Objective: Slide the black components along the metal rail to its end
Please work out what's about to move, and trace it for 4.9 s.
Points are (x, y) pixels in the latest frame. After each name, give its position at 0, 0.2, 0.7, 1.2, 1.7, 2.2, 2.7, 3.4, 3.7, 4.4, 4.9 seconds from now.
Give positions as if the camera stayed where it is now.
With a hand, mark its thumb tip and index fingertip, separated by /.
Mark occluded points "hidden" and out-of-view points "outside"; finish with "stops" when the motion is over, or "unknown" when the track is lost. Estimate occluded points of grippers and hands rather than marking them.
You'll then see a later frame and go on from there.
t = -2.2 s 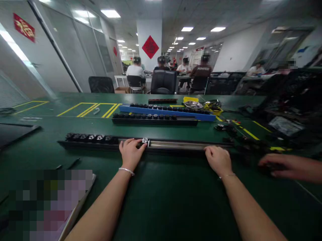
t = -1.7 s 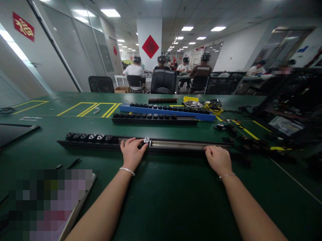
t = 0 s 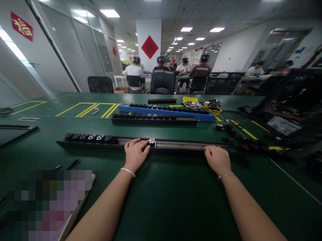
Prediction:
black socket module: (152, 142) (153, 142) (153, 142) (153, 142) (155, 143) (156, 142) (157, 143) (160, 142) (161, 143) (163, 143) (165, 143)
right hand: (207, 149)/(204, 151) (207, 149)/(203, 150) (182, 148)/(180, 144) (163, 147)/(162, 141) (154, 146)/(157, 139) (154, 143)/(157, 140) (156, 143)/(158, 140) (159, 144)/(161, 141) (160, 144)/(163, 141) (162, 144)/(164, 141) (163, 144)/(166, 141)

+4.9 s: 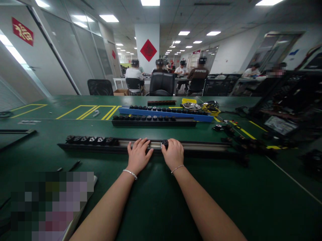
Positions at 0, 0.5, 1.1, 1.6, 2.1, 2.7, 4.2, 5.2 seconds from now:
black socket module: (165, 144) (167, 144) (171, 144) (173, 144) (175, 144) (177, 144) (182, 145) (184, 145)
right hand: (163, 145)/(166, 142) (166, 145)/(169, 142) (170, 145)/(172, 142) (172, 145)/(174, 142) (174, 146)/(176, 143) (177, 145)/(178, 142) (181, 145)/(182, 143) (183, 146)/(185, 143)

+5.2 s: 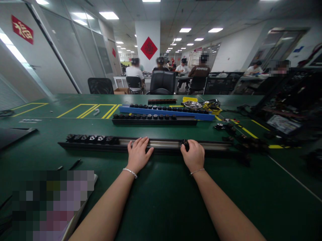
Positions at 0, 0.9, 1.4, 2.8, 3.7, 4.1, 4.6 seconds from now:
black socket module: (185, 144) (189, 144) (192, 144) (197, 145) (202, 145) stops
right hand: (183, 145)/(185, 142) (187, 145)/(189, 142) (190, 145)/(191, 142) (195, 145)/(196, 143) (200, 145)/(201, 143) stops

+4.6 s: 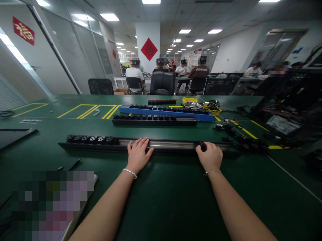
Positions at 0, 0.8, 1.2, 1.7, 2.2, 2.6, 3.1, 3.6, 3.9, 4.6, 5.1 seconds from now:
black socket module: (202, 145) (204, 146) (207, 146) (209, 146) (211, 147) (213, 147) (216, 146) (218, 147) (219, 147) (220, 147) (222, 148)
right hand: (199, 146)/(201, 145) (202, 146)/(203, 145) (203, 146)/(205, 145) (205, 146)/(206, 145) (207, 146)/(209, 145) (209, 146)/(212, 145) (213, 147)/(215, 146) (214, 147)/(216, 146) (215, 147)/(217, 146) (216, 147)/(219, 147) (218, 147)/(221, 147)

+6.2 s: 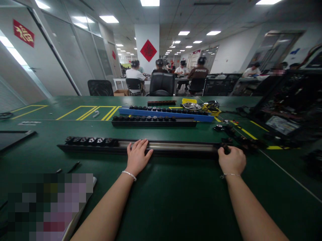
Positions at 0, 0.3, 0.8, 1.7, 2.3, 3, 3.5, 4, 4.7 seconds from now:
black socket module: (226, 149) (228, 150) (231, 150) (234, 150) (237, 151) (244, 152) (247, 152) (249, 152) (250, 152)
left hand: (150, 149)/(150, 141) (150, 149)/(150, 141) (151, 149)/(149, 141) (150, 150)/(148, 151) stops
right hand: (222, 148)/(224, 148) (224, 148)/(227, 148) (225, 148)/(229, 148) (229, 149)/(232, 148) (232, 149)/(236, 148) (239, 150)/(243, 149) (241, 150)/(247, 150) stops

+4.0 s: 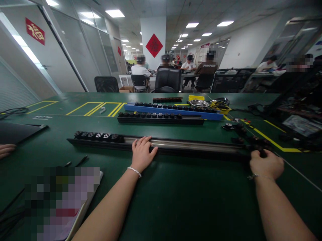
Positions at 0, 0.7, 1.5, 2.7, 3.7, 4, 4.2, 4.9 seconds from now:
black socket module: (262, 153) (264, 154) (273, 157) hidden hidden hidden hidden hidden
left hand: (156, 148)/(154, 148) (156, 147)/(153, 148) (155, 147)/(153, 148) (122, 137)/(111, 132) (121, 138)/(114, 135) (123, 138)/(116, 134) (124, 138)/(116, 134) (128, 139)/(122, 135)
right hand: (255, 150)/(261, 149) (256, 151)/(260, 150) (260, 152)/(267, 153) (218, 148)/(217, 142) (208, 152)/(211, 153) stops

